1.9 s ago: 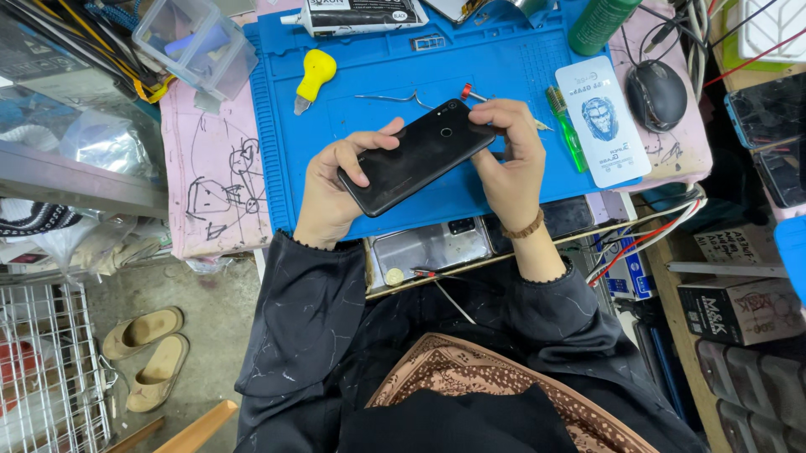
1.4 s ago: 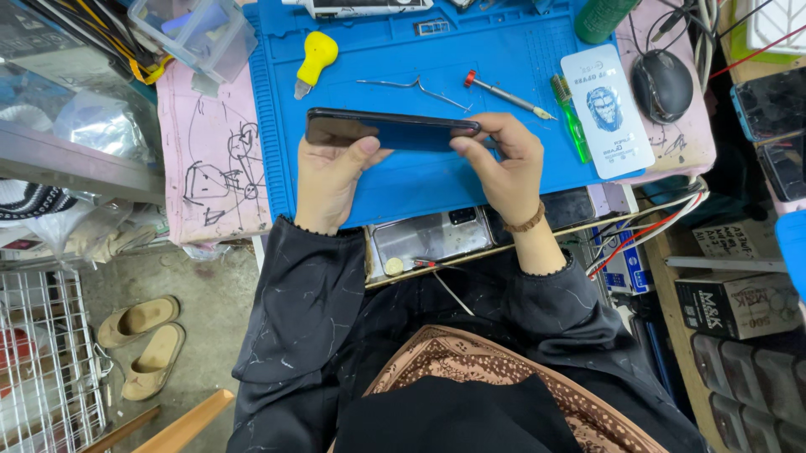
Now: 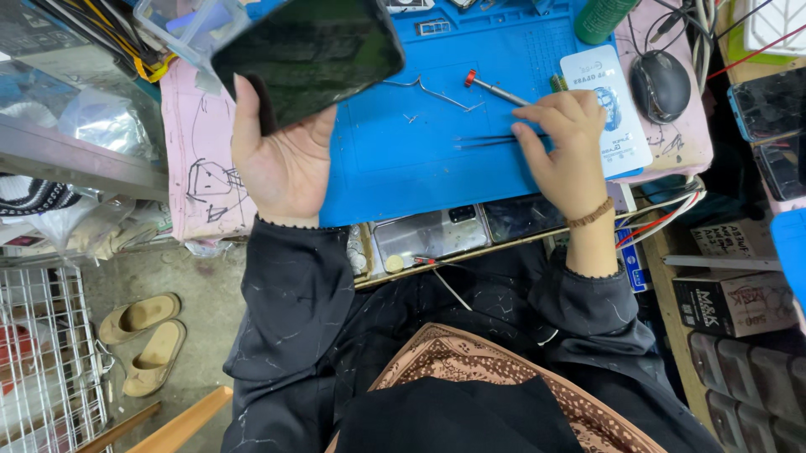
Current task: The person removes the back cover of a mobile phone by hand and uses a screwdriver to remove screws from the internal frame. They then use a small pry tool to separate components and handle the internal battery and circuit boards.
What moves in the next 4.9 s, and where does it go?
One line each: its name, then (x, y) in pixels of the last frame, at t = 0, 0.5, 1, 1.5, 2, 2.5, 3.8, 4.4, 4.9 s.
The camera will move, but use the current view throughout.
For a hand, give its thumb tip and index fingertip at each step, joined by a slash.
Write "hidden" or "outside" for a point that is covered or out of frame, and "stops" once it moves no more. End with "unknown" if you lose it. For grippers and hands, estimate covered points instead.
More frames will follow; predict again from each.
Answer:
black smartphone: (309, 57) (362, 90) (355, 122) (380, 144) (441, 162) (448, 157) (454, 150) (457, 146) (442, 138)
white charging cable: hidden outside outside (760, 80) (725, 82) (731, 95) (718, 105) (701, 88) (717, 62)
left hand: (234, 84)/(274, 46) (332, 116)/(340, 85) (320, 128)/(332, 99) (346, 148)/(354, 109) (410, 172)/(412, 146) (418, 167)/(418, 139) (421, 159)/(423, 139) (428, 155)/(428, 139) (413, 144)/(412, 123)
right hand: (517, 131)/(517, 117) (744, 148)/(753, 138) outside (677, 106)/(672, 99) (569, 146)/(575, 139) (570, 147)/(577, 139) (569, 147)/(575, 141) (553, 143)/(560, 128) (623, 90)/(631, 84)

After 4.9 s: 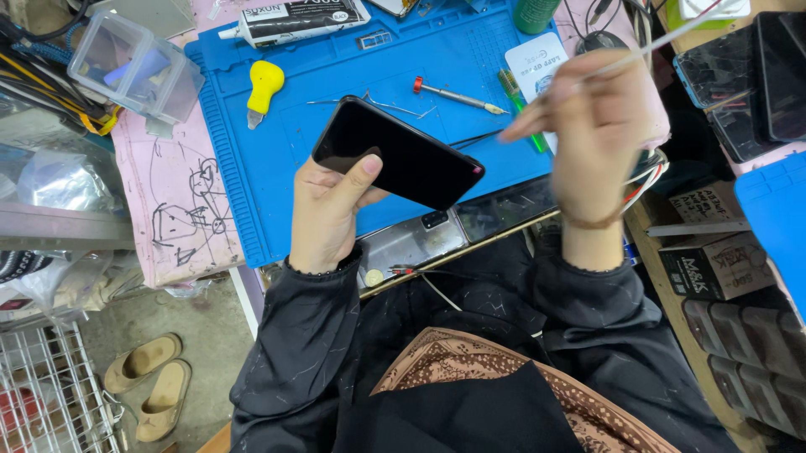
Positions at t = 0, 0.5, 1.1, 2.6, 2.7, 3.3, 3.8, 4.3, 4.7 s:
black smartphone: (398, 154) (316, 131) (307, 129) (315, 137) (316, 137) (306, 138) (322, 112) (327, 122) (328, 122)
white charging cable: (642, 52) (679, 59) (723, 68) hidden hidden hidden hidden hidden hidden
left hand: (369, 163)/(366, 142) (281, 124)/(272, 93) (335, 145)/(278, 98) (342, 147)/(274, 95) (341, 146)/(271, 97) (330, 148)/(266, 102) (354, 147)/(271, 91) (372, 164)/(282, 98) (375, 169)/(283, 99)
right hand: (562, 87)/(569, 80) (696, 120)/(665, 54) (383, 153)/(381, 147) (390, 157)/(383, 154) (396, 151)/(380, 152) (387, 131)/(375, 128) (384, 180)/(369, 147) (389, 188)/(375, 161) (388, 193)/(371, 147)

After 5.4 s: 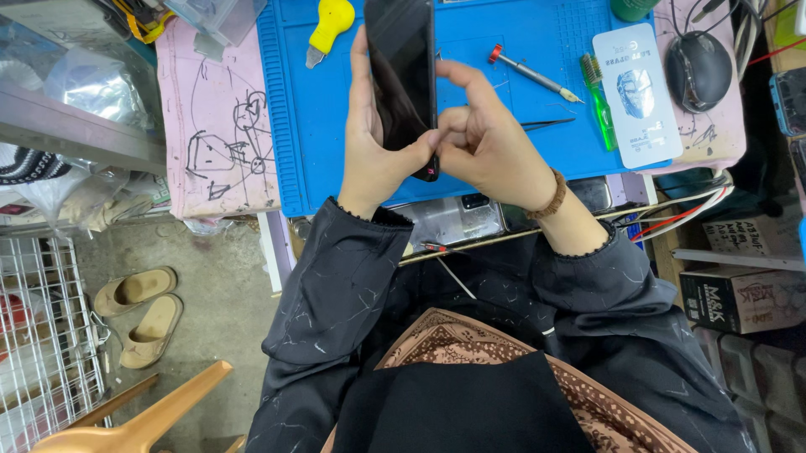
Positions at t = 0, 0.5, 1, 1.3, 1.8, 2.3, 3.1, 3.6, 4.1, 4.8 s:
black smartphone: (403, 82) (397, 74) (389, 80) (390, 80) (395, 77) (403, 79) (398, 85) (425, 86) (438, 89) (438, 74)
left hand: (433, 137)/(362, 40) (437, 150)/(351, 42) (429, 150)/(342, 47) (433, 153)/(340, 48) (435, 149)/(342, 46) (431, 158)/(350, 44) (426, 163)/(348, 37) (443, 164)/(376, 35) (446, 167)/(387, 32) (459, 122)/(405, 9)
right hand: (439, 154)/(433, 73) (446, 170)/(431, 91) (433, 170)/(405, 93) (450, 174)/(417, 105) (452, 170)/(426, 96) (448, 173)/(437, 101) (438, 186)/(430, 112) (456, 139)/(465, 36) (465, 93)/(483, 28) (468, 117)/(480, 57)

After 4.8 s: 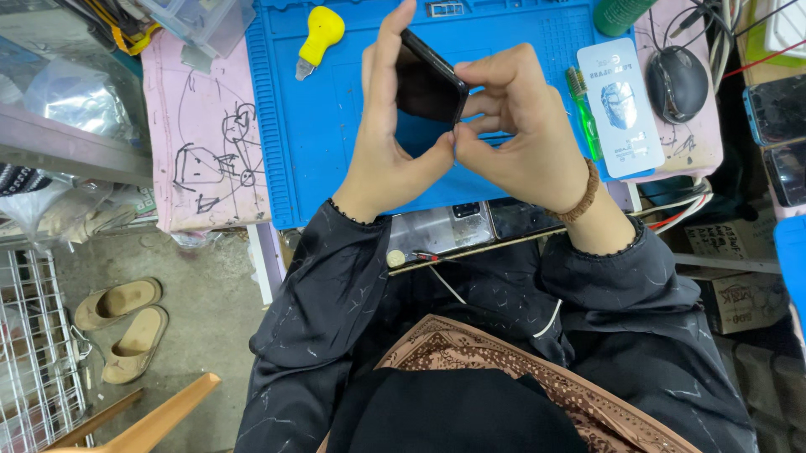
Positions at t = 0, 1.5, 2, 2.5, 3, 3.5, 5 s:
black smartphone: (428, 92) (432, 120) (442, 127) (437, 138) (441, 141) (433, 119) (381, 143)
yellow pry tool: (320, 38) (320, 38) (320, 38) (320, 38) (320, 38) (320, 38) (452, 161)
left hand: (449, 137)/(395, 31) (468, 154)/(426, 81) (465, 157)/(453, 96) (470, 164)/(453, 111) (478, 166)/(457, 121) (466, 143)/(445, 94) (394, 152)/(334, 116)
right hand: (457, 133)/(469, 76) (463, 153)/(482, 102) (480, 150)/(482, 94) (477, 164)/(478, 117) (480, 159)/(464, 89) (531, 90)/(509, 66) (445, 171)/(435, 118)

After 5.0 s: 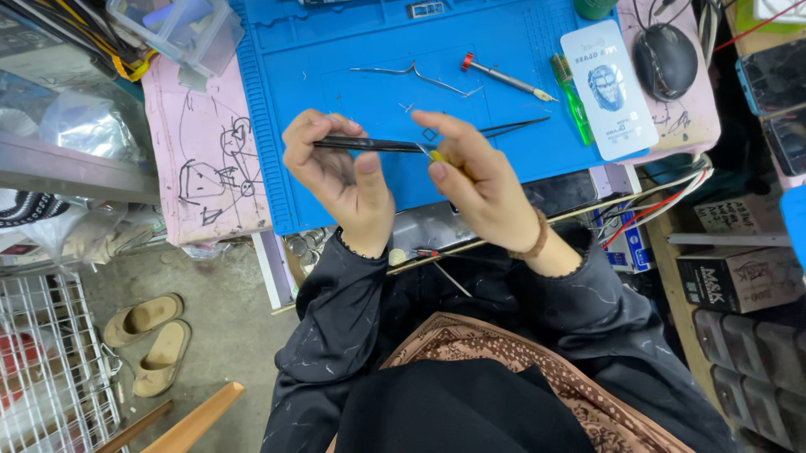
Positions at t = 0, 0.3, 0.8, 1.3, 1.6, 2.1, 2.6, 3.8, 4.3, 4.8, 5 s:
black smartphone: (368, 145) (374, 149) (386, 154) (396, 154) (407, 151) (412, 159) (412, 166) (443, 168) (474, 156) (458, 109) (408, 109)
yellow pry tool: (437, 157) (442, 175) (454, 175) (458, 181) (461, 173) (464, 173) (473, 190) (512, 207) (539, 166) (547, 180) (535, 174)
left hand: (380, 153)/(321, 123) (391, 160)/(343, 134) (407, 167)/(359, 142) (420, 170)/(370, 143) (431, 169)/(389, 145) (433, 166)/(403, 153) (453, 186)/(407, 149) (488, 208)/(400, 110) (518, 227)/(461, 116) (415, 116)/(453, 119) (391, 80)/(409, 96)
right hand: (433, 168)/(419, 116) (431, 180)/(419, 134) (441, 182)/(427, 140) (447, 183)/(436, 138) (451, 174)/(444, 129) (460, 172)/(451, 134) (460, 187)/(445, 161) (489, 216)/(476, 156) (484, 179)/(525, 142) (493, 156)/(550, 147) (488, 154)/(524, 139)

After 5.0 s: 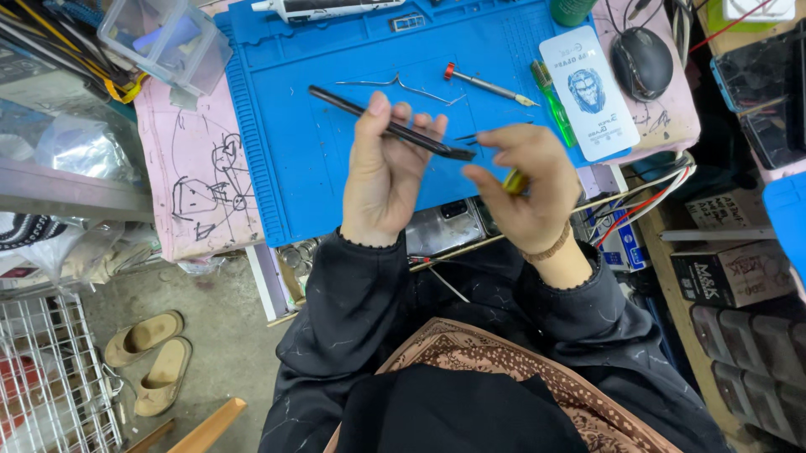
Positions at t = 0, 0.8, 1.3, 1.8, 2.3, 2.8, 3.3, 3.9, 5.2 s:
black smartphone: (392, 123) (371, 135) (372, 135) (371, 135) (372, 129) (363, 129) (359, 135) (364, 138) (389, 109)
yellow pry tool: (515, 181) (459, 177) (460, 179) (459, 174) (475, 214) (451, 181) (449, 180) (447, 179) (474, 151)
left hand: (373, 96)/(392, 111) (364, 132)/(364, 101) (365, 130)/(366, 101) (381, 131)/(362, 99) (421, 153)/(358, 89) (412, 149)/(350, 95) (412, 145)/(346, 97) (388, 146)/(358, 92) (446, 170)/(394, 84)
right hand: (470, 164)/(502, 147) (451, 180)/(441, 146) (451, 181)/(440, 150) (451, 177)/(441, 151) (457, 184)/(447, 165) (447, 177)/(438, 158) (439, 172)/(433, 152) (436, 176)/(432, 139) (447, 187)/(438, 140)

